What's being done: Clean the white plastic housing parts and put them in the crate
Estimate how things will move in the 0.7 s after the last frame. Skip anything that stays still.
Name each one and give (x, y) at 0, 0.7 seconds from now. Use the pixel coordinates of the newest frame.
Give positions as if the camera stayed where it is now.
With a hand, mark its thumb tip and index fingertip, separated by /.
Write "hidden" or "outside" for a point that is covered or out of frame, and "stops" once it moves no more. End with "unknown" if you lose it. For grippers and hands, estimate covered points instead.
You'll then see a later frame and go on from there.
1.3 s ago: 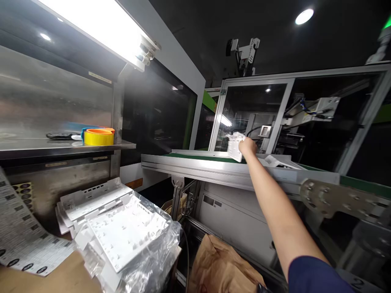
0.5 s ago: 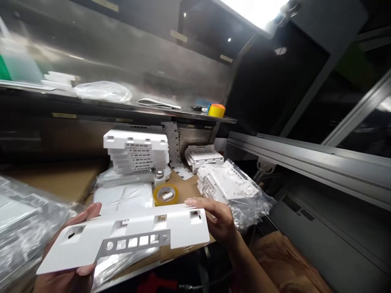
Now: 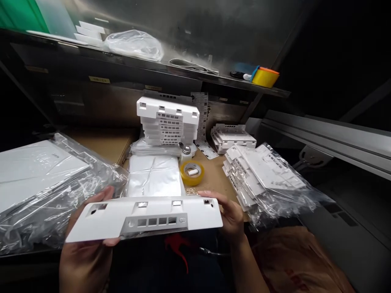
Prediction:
white plastic housing: (147, 216) (156, 208)
left hand: (121, 222)/(107, 195) (122, 209)/(116, 193)

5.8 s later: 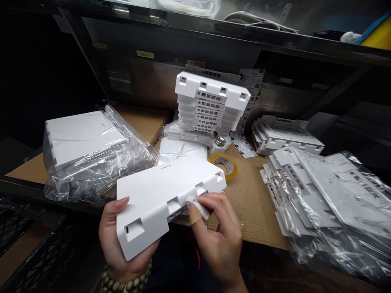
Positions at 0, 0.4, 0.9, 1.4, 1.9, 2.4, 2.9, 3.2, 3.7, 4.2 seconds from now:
white plastic housing: hidden (169, 195) (171, 195) (186, 197) (180, 197) (186, 202) (194, 206) (196, 206) (199, 206) (203, 202)
small white wipe: (198, 207) (195, 214) (178, 221) (227, 222) (246, 192) (253, 196) (266, 205) (271, 199) (267, 200) (269, 214)
right hand: (195, 206)/(194, 201) (192, 216)/(191, 214) (173, 223)/(169, 222) (224, 223)/(226, 224) (249, 190)/(238, 188) (254, 195)/(247, 192) (269, 206)/(266, 202) (277, 198)/(265, 200) (269, 199)/(257, 202) (273, 210)/(265, 206)

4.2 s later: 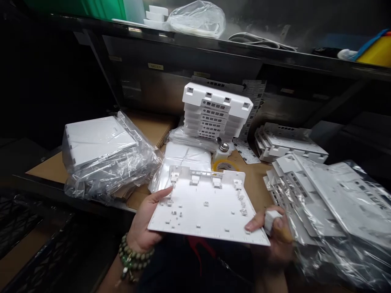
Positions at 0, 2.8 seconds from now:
white plastic housing: (206, 205) (185, 220)
small white wipe: (272, 220) (257, 183)
left hand: (176, 190)/(191, 185) (156, 201)/(153, 193)
right hand: (275, 216)/(267, 211) (253, 186)/(254, 179)

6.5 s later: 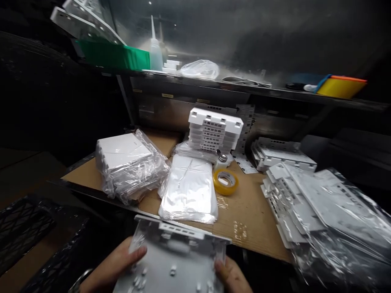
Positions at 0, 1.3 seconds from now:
white plastic housing: (174, 262) (220, 259)
left hand: (147, 244)/(152, 242) (202, 195)/(196, 191)

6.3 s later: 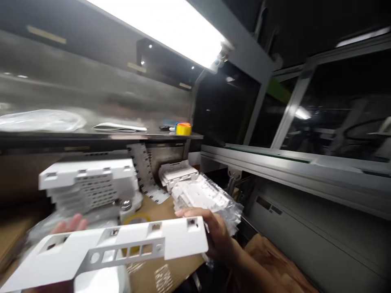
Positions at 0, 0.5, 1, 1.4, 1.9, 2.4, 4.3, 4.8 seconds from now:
white plastic housing: (113, 251) outside outside outside outside (66, 288) outside outside
small white wipe: hidden (131, 232) (131, 232) (131, 232) (139, 222) (148, 211) (151, 232) (152, 235)
right hand: (196, 230)/(190, 213) (139, 264)/(130, 250) (142, 268)/(143, 248) (159, 259)/(150, 250) (135, 224)/(136, 225) (144, 214)/(151, 210) (148, 232)/(148, 236) (149, 235)/(148, 240)

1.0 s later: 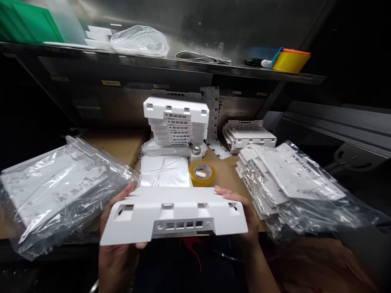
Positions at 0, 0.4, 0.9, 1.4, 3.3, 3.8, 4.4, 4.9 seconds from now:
white plastic housing: (174, 215) (188, 212) (165, 206) (169, 195) (172, 216) (172, 221) (180, 215) (170, 209)
small white wipe: (201, 173) (201, 173) (210, 169) (221, 163) (231, 186) (232, 190) (239, 195) (235, 188)
right hand: (224, 213)/(227, 198) (240, 216)/(233, 203) (205, 169)/(205, 169) (218, 165)/(222, 162) (230, 186)/(225, 187) (229, 188)/(225, 190) (238, 198)/(237, 194) (234, 193)/(232, 186)

